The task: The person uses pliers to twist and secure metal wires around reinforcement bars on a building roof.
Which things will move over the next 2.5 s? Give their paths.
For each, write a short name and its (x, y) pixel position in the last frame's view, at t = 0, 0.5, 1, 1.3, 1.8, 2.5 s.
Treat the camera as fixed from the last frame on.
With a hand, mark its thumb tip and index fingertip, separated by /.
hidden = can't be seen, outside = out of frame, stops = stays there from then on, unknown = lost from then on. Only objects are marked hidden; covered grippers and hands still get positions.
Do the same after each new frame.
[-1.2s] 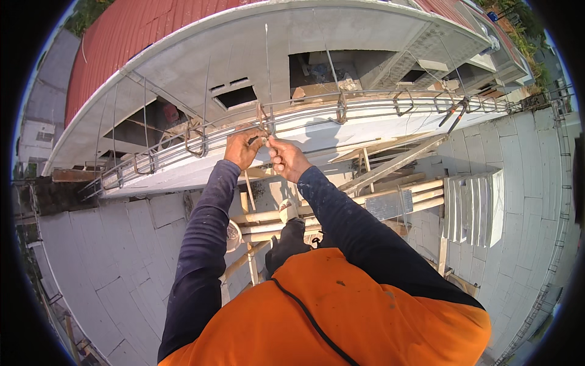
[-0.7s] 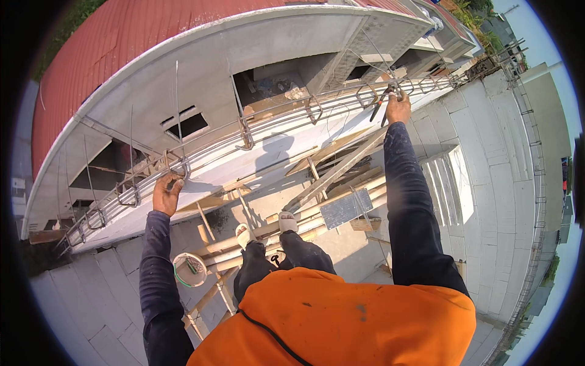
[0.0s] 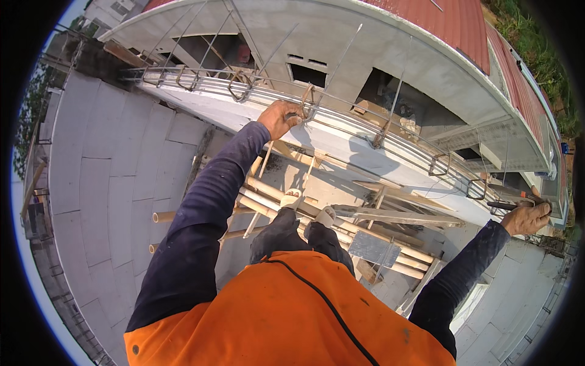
metal pliers with orange grips: (514, 205) (315, 204) (301, 159) (300, 152) (301, 147) (293, 154)
right hand: (544, 200)/(538, 188) (324, 211)/(323, 199) (316, 177)/(322, 156) (318, 173)/(329, 152) (318, 163)/(326, 144) (302, 165)/(306, 165)

